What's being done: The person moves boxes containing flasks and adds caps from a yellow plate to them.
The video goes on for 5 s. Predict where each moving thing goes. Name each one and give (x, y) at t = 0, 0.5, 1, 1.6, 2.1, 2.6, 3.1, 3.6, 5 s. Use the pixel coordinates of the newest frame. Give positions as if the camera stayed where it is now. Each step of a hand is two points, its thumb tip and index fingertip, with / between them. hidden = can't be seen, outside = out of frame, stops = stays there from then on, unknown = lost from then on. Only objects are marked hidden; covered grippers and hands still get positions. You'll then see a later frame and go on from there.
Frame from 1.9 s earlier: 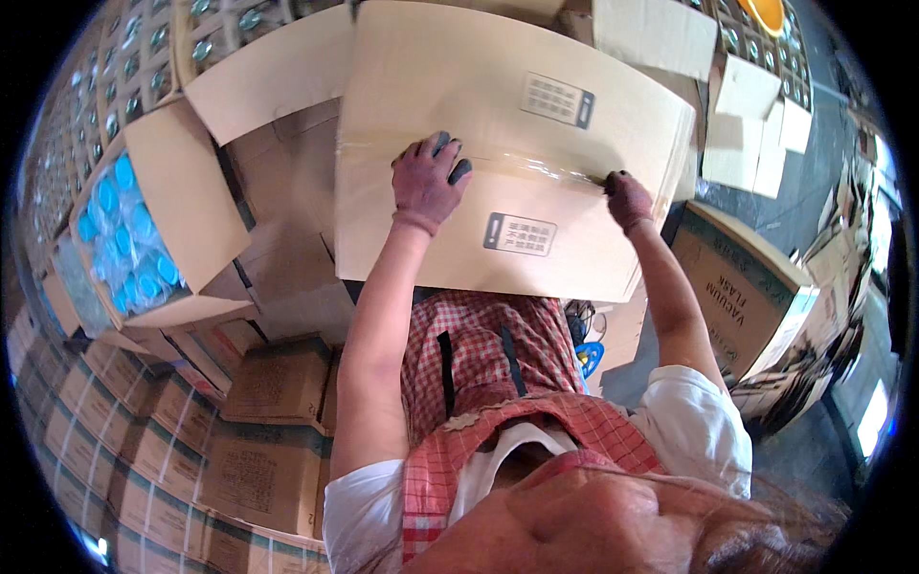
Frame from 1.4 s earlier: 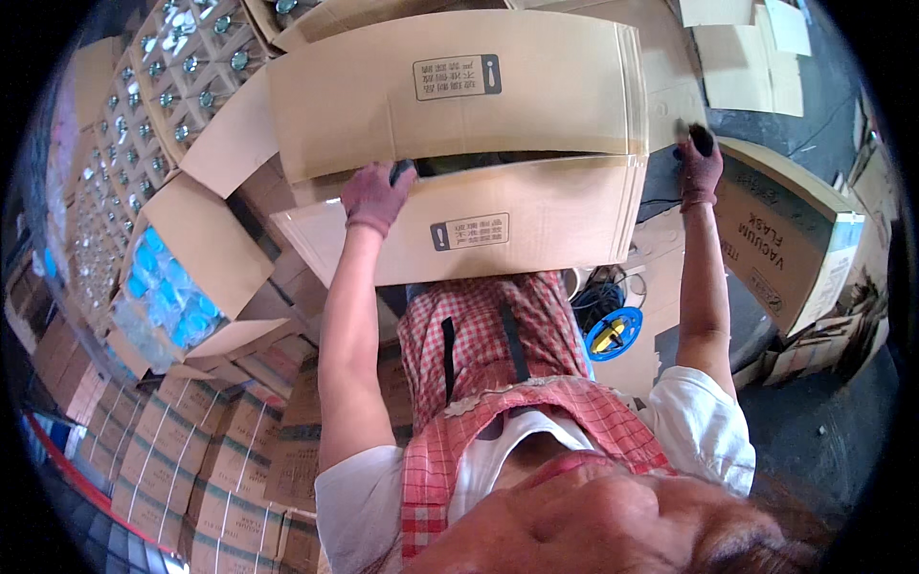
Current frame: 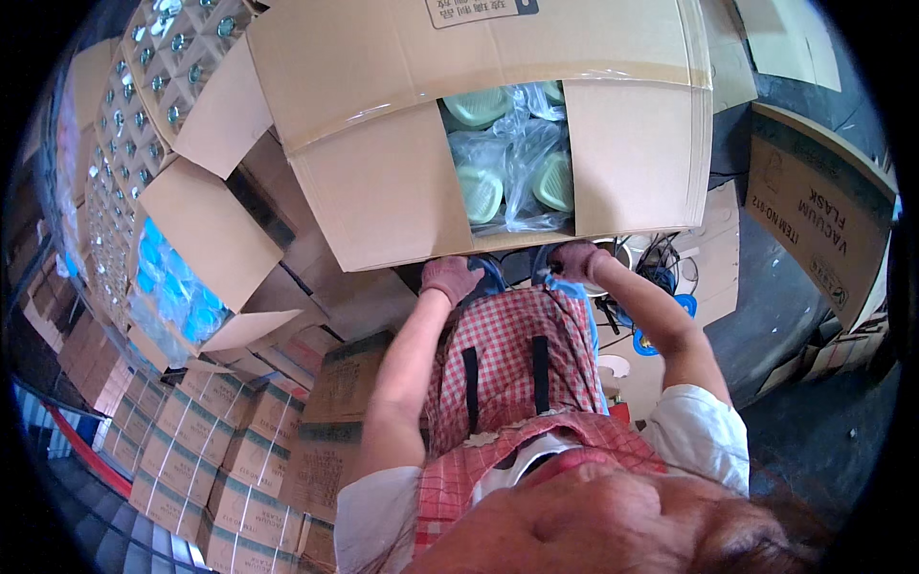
cardboard box of bagged green flask parts: (495, 136) (497, 98) (486, 64) (483, 97) (514, 61) (468, 94) (467, 66) (469, 3) outside
left hand: (482, 278)/(468, 255) (463, 211)/(442, 194) (290, 254)/(252, 245) (375, 253)/(357, 252) (292, 209)/(247, 198) (233, 30)/(218, 37) (256, 57)/(236, 74) (269, 116)/(260, 125) (444, 93)/(431, 80)
right hand: (555, 278)/(550, 260) (567, 172)/(569, 165) (793, 143)/(791, 129) (700, 66)/(702, 77) (704, 76)/(708, 77) (718, 84)/(719, 89) (737, 229)/(732, 227) (675, 132)/(663, 121) (752, 285)/(748, 284)

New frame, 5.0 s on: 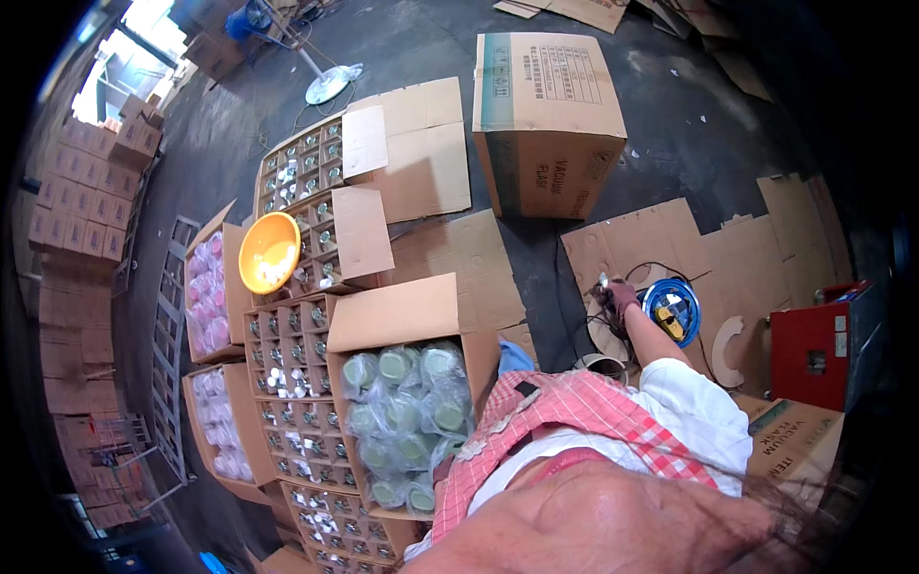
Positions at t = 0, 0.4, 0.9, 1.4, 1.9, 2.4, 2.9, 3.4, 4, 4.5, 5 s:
cardboard box of bagged blue flask parts: (546, 126) (546, 126) (553, 122) (506, 134) (470, 146) (470, 147) (457, 159) (475, 183) (477, 184) (478, 160) (473, 150)
small metal tape cutter: (603, 283) (602, 201) (640, 135) (588, 124) (479, 58) (404, 91) (512, 78) (544, 105) (565, 119) (451, 121) (477, 107)
left hand: (453, 458)/(447, 458) (395, 297)/(397, 300) (500, 96)/(475, 96) (431, 122)/(414, 122) (403, 127)/(390, 140) (387, 157)/(388, 173) (398, 174)/(376, 193) (449, 194)/(418, 207) (435, 197)/(415, 212) (437, 206)/(417, 218) (449, 193)/(431, 209)
right hand: (600, 284)/(600, 289) (604, 204)/(606, 208) (633, 135)/(634, 141) (588, 125)/(587, 126) (478, 61)/(481, 58) (406, 95)/(404, 93) (510, 82)/(511, 85) (542, 106)/(545, 108) (562, 116)/(561, 118) (459, 117)/(451, 118) (403, 175)/(405, 178)

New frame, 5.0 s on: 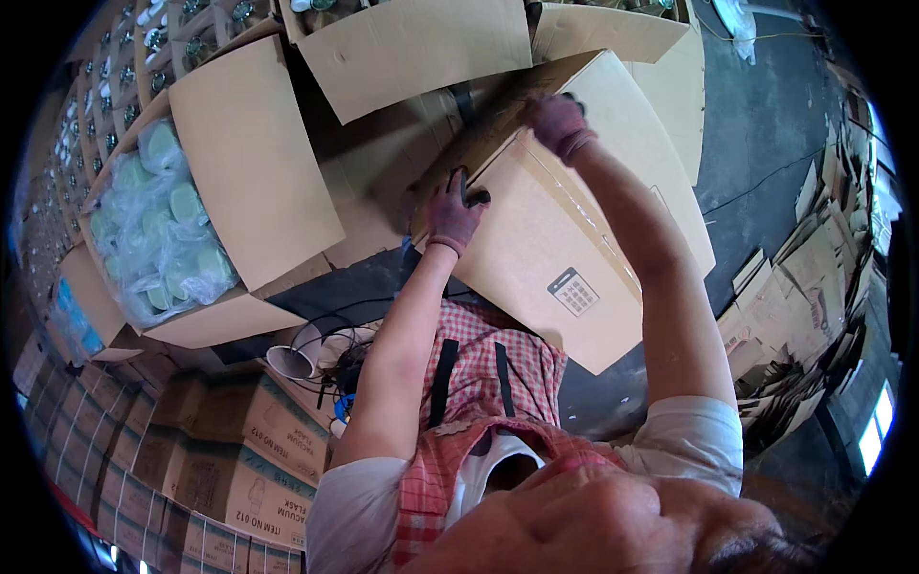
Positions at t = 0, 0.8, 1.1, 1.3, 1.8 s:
cardboard box of bagged blue flask parts: (574, 208) (582, 223) (581, 229) (579, 234) (531, 272)
small metal tape cutter: (633, 255) (643, 297) (652, 326) (665, 303) (533, 398)
left hand: (484, 207)/(458, 171) (557, 216)/(567, 190) (558, 211)/(557, 191) (557, 221)/(549, 195) (396, 387)/(421, 352)
right hand: (533, 121)/(528, 120) (647, 304)/(643, 300) (650, 328)/(653, 327) (662, 310)/(668, 308) (528, 406)/(532, 395)

